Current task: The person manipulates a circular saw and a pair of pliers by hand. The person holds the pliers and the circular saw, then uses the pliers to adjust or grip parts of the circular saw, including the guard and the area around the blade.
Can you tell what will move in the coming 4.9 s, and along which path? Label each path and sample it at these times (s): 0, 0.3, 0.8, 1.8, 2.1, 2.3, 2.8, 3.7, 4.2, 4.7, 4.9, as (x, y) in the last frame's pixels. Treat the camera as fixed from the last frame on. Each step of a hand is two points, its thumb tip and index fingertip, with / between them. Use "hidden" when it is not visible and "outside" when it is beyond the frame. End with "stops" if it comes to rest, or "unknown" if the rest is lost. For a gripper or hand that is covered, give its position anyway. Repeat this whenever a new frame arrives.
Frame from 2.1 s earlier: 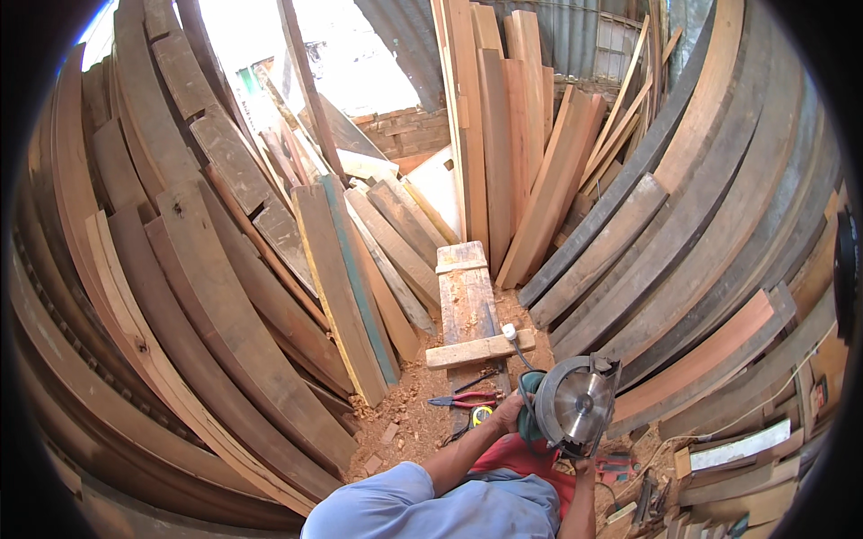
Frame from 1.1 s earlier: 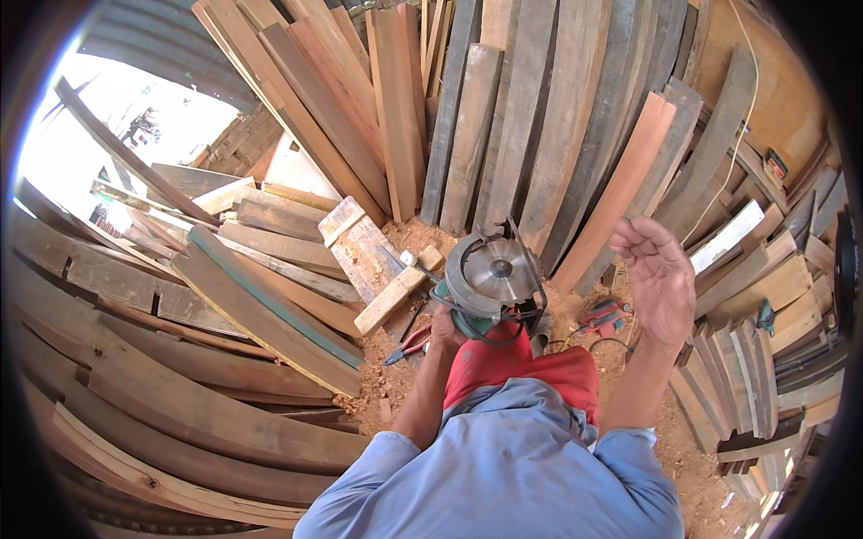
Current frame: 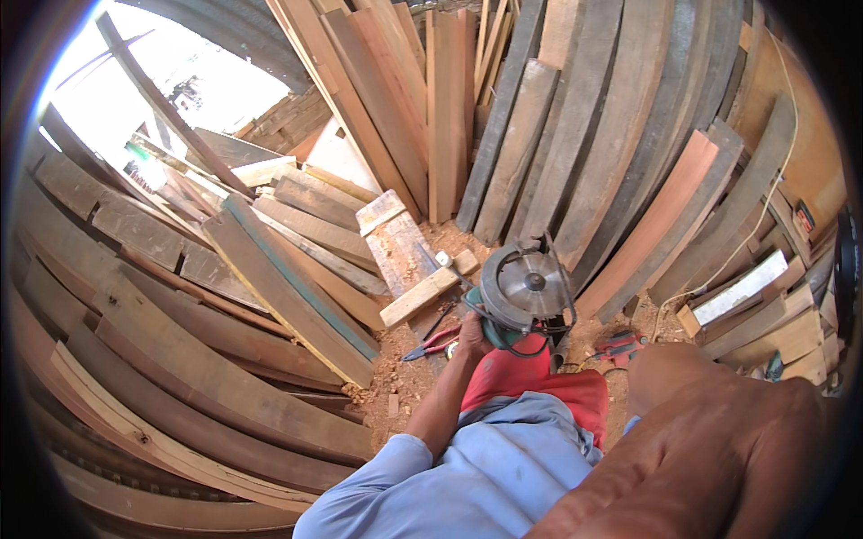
green and silver circular saw with black cord: (522, 292) (534, 290) (528, 290) (531, 291) (528, 289) (527, 288) (521, 300) (542, 349) stops
left hand: (485, 304)/(499, 299) (497, 300)/(512, 295) (494, 298)/(512, 294) (491, 297)/(504, 292) (489, 295)/(501, 293) (487, 294)/(499, 292) (482, 304)/(499, 297) (502, 349)/(516, 325) (497, 350)/(516, 335) stops

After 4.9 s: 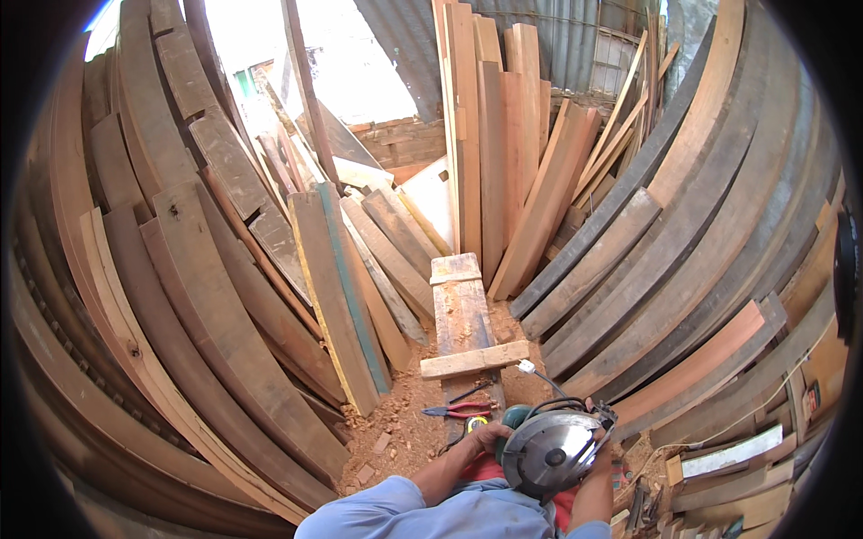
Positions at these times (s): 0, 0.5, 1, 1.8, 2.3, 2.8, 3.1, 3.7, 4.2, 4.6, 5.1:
green and silver circular saw with black cord: (549, 450) (549, 453) (550, 448) (558, 422) (554, 419) (556, 414) (564, 419) (562, 413) (553, 405) (550, 398) (559, 408)
left hand: (510, 436)/(530, 432) (514, 438)/(532, 432) (518, 431)/(532, 418) (527, 406)/(536, 395) (524, 403)/(532, 395) (528, 399)/(536, 393) (536, 401)/(543, 393) (533, 401)/(544, 397) (519, 396)/(530, 395) (516, 392)/(525, 393) (525, 397)/(536, 398)
right hand: (590, 408)/(576, 403) (592, 412)/(580, 407) (593, 421)/(584, 415) (589, 424)/(581, 416) (578, 435)/(573, 427) (576, 442)/(573, 435) (576, 451)/(574, 444) (569, 450)/(569, 443) (578, 448)/(572, 448) (591, 456)/(585, 450) (589, 453)/(583, 445)

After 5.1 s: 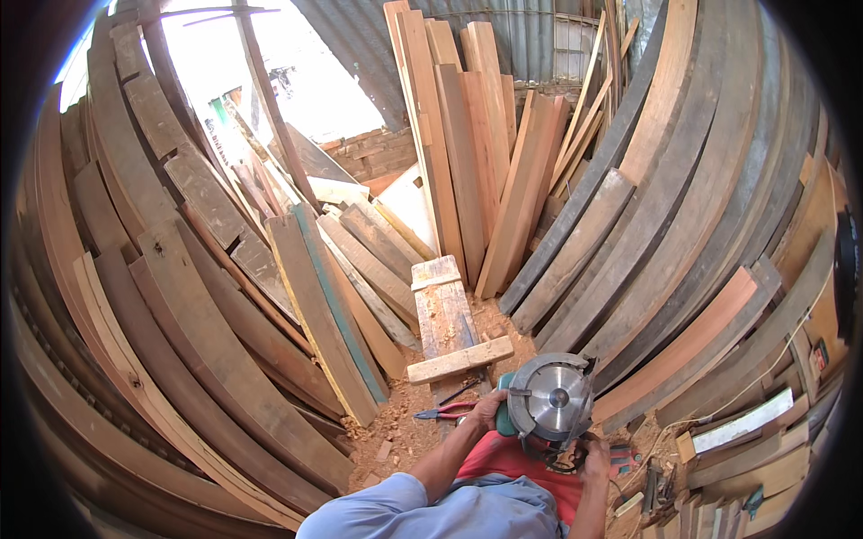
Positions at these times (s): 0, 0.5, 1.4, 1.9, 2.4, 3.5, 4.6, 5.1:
right hand: (585, 443)/(578, 434) (592, 443)/(588, 445) (600, 447)/(603, 438) (600, 450)/(603, 440) (599, 447)/(599, 439) (596, 450)/(593, 442) stops

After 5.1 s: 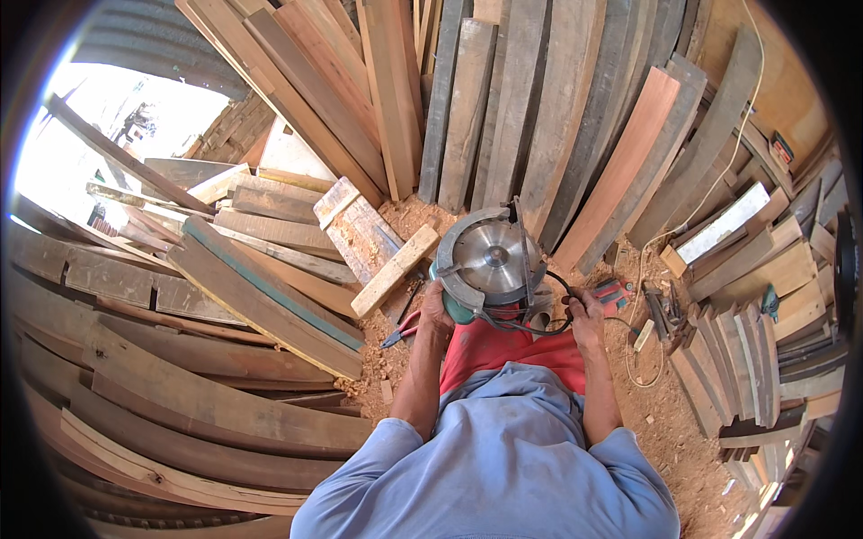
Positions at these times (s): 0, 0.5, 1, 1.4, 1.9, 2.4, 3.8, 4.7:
right hand: (573, 300)/(566, 293) (574, 300)/(566, 294) (574, 299)/(566, 293) (574, 298)/(566, 293) (575, 300)/(567, 294) (571, 298)/(561, 294) (593, 296)/(595, 291) (513, 350)/(515, 351)

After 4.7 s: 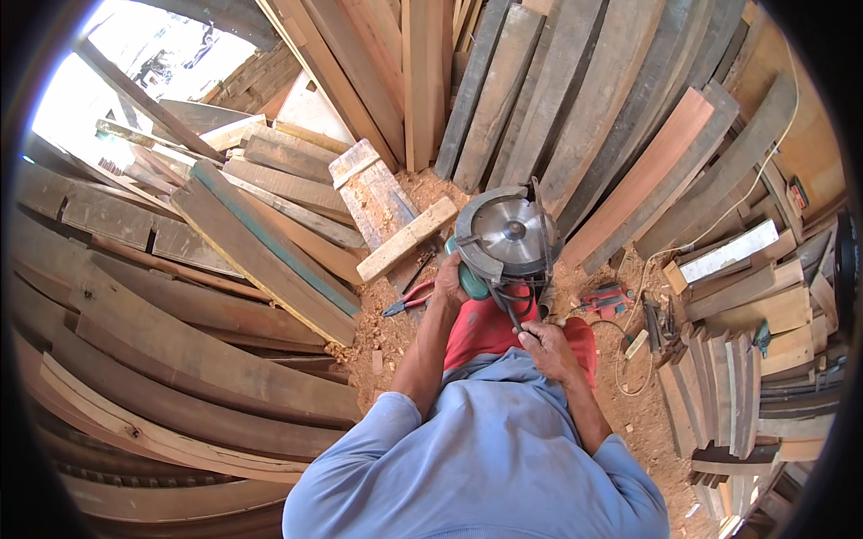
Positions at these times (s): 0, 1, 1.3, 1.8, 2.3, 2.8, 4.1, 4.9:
green and silver circular saw with black cord: (503, 243) (511, 234) (512, 238) (515, 232) (508, 232) (507, 230) (543, 261) (550, 289)
left hand: (467, 246)/(477, 241) (474, 246)/(485, 240) (477, 251)/(488, 245) (480, 243)/(487, 239) (479, 249)/(485, 246) (477, 245)/(478, 241) (509, 265)/(510, 254) (522, 290)/(516, 258)
right hand: (522, 335)/(522, 337) (485, 292)/(499, 270) (489, 303)/(501, 287) (489, 283)/(500, 265) (549, 304)/(556, 295) (530, 299)/(534, 294) (605, 221)/(605, 211) (585, 226)/(585, 223)

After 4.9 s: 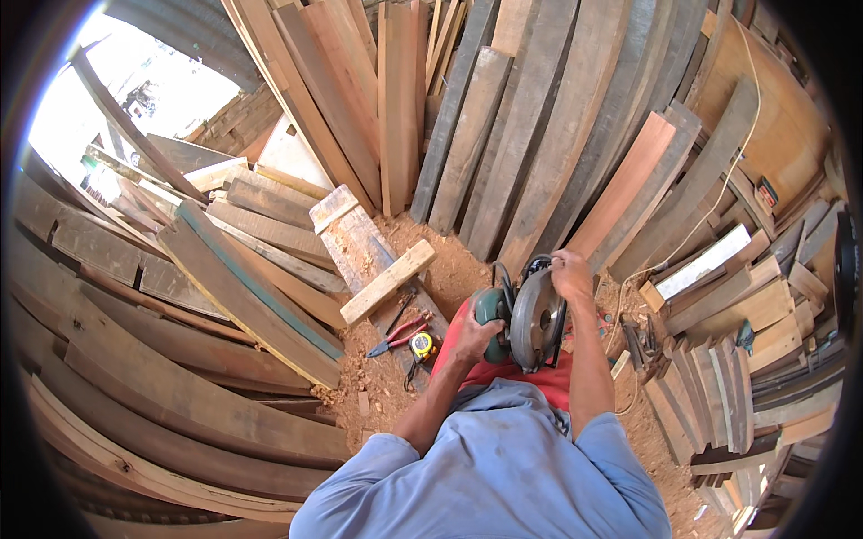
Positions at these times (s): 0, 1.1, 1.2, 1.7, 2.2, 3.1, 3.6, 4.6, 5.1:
green and silver circular saw with black cord: (527, 319) (527, 302) (520, 293) (486, 279) (476, 290) (495, 292) (486, 278) stops
left hand: (500, 323)/(492, 294) (493, 307)/(488, 287) (483, 301)/(481, 286) (450, 291)/(455, 292) (436, 299)/(448, 287) (452, 302)/(464, 293) (453, 293)/(458, 289) stops
right hand: (556, 257)/(556, 254) (577, 314)/(571, 311) (568, 318)/(563, 313) (547, 308)/(543, 313) (557, 270)/(554, 272) (523, 344)/(520, 338) (518, 352)/(519, 328) (528, 351)/(522, 343) (552, 356)/(547, 356)

